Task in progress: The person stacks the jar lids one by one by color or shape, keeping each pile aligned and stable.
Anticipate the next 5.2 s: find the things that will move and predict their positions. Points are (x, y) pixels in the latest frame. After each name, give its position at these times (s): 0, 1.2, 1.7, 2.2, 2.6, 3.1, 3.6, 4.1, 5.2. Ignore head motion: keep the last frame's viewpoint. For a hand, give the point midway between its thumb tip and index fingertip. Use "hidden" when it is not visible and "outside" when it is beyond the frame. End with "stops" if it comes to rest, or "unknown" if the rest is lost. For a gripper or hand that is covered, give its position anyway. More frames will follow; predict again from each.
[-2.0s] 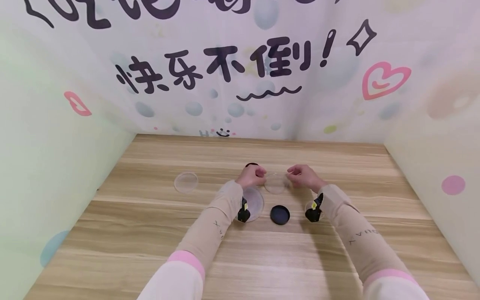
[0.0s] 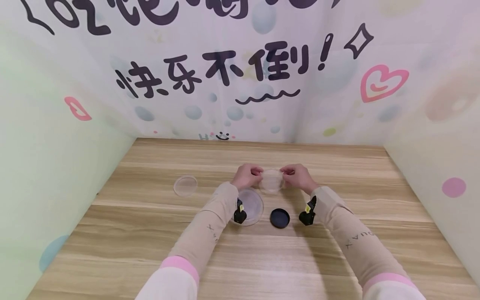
large clear plastic lid: (271, 180) (251, 187) (246, 197) (246, 202) stops
left hand: (262, 175) (242, 181) (237, 188) (237, 193) (236, 194) (236, 194) (236, 193) (234, 191) (201, 176)
right hand: (281, 174) (260, 181) (254, 188) (255, 193) (253, 194) (253, 194) (253, 195) (252, 193) (226, 182)

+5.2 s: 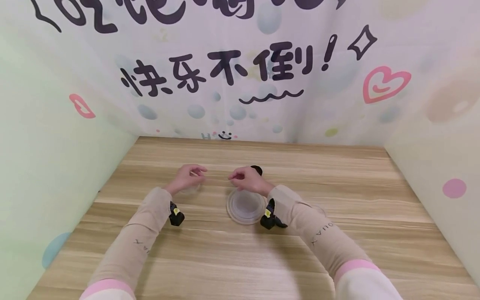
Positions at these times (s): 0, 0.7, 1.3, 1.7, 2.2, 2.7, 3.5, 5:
medium clear plastic lid: (189, 186) (189, 186) (189, 185) (191, 185) (193, 185) (204, 185) (205, 182) (232, 168)
left hand: (205, 175) (184, 174) (181, 178) (181, 181) (184, 183) (193, 184) (195, 181) (222, 168)
right hand: (230, 180) (212, 175) (204, 181) (202, 184) (205, 184) (214, 180) (214, 179) (241, 161)

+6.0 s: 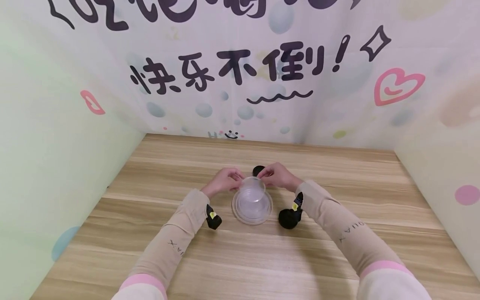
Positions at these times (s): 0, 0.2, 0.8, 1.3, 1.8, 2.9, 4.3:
medium clear plastic lid: (252, 189) (253, 195) (254, 199) stops
left hand: (243, 182) (245, 186) (245, 190) (246, 191) (246, 190) (258, 180) (313, 190)
right hand: (259, 180) (259, 184) (261, 190) (261, 191) (262, 191) (279, 184) (327, 196)

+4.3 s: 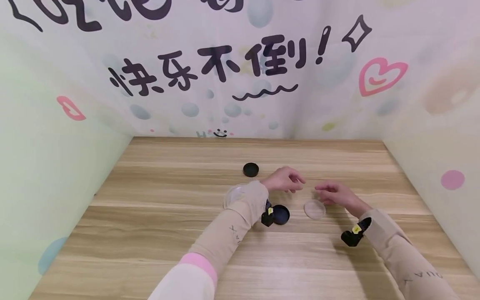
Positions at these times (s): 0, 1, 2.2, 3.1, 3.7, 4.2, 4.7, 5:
small clear plastic lid: (314, 209) (315, 209) (308, 203) (290, 185) (270, 180) (255, 182) (247, 187) (244, 192)
left hand: (302, 185) (307, 202) (301, 196) (283, 178) (264, 174) (250, 175) (242, 180) (239, 184)
right hand: (316, 190) (319, 201) (313, 196) (294, 178) (274, 175) (260, 176) (252, 181) (249, 185)

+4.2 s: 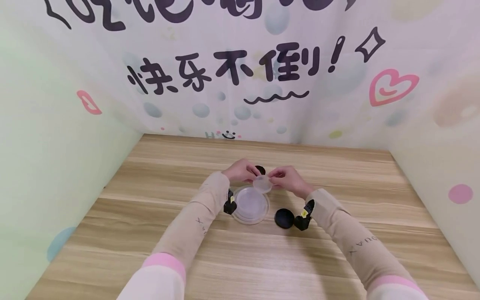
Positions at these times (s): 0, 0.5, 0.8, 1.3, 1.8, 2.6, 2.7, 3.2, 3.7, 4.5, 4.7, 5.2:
small clear plastic lid: (263, 184) (254, 189) (251, 193) (251, 196) (250, 197) stops
left hand: (258, 177) (250, 181) (247, 185) (246, 188) (245, 190) (245, 190) (245, 190) (244, 183) (245, 173) (248, 172) stops
right hand: (268, 178) (260, 183) (257, 186) (255, 190) (256, 191) (256, 191) (257, 190) (265, 185) (271, 178) (264, 173) stops

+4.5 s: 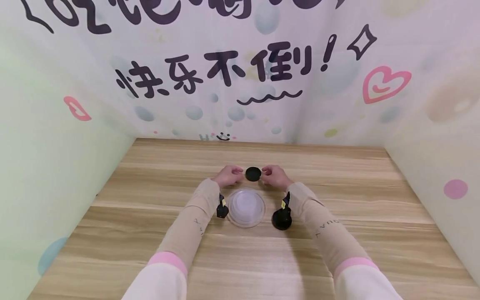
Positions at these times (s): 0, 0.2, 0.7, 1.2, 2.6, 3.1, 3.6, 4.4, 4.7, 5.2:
small black lid: (253, 174) (253, 174) (253, 176) (252, 178) (270, 176) (282, 191) (287, 206) (285, 216) stops
left hand: (243, 173) (246, 173) (246, 174) (244, 176) (263, 172) (275, 187) (279, 200) (277, 208) stops
right hand: (259, 173) (260, 173) (259, 174) (257, 175) (274, 171) (285, 184) (289, 198) (289, 208) stops

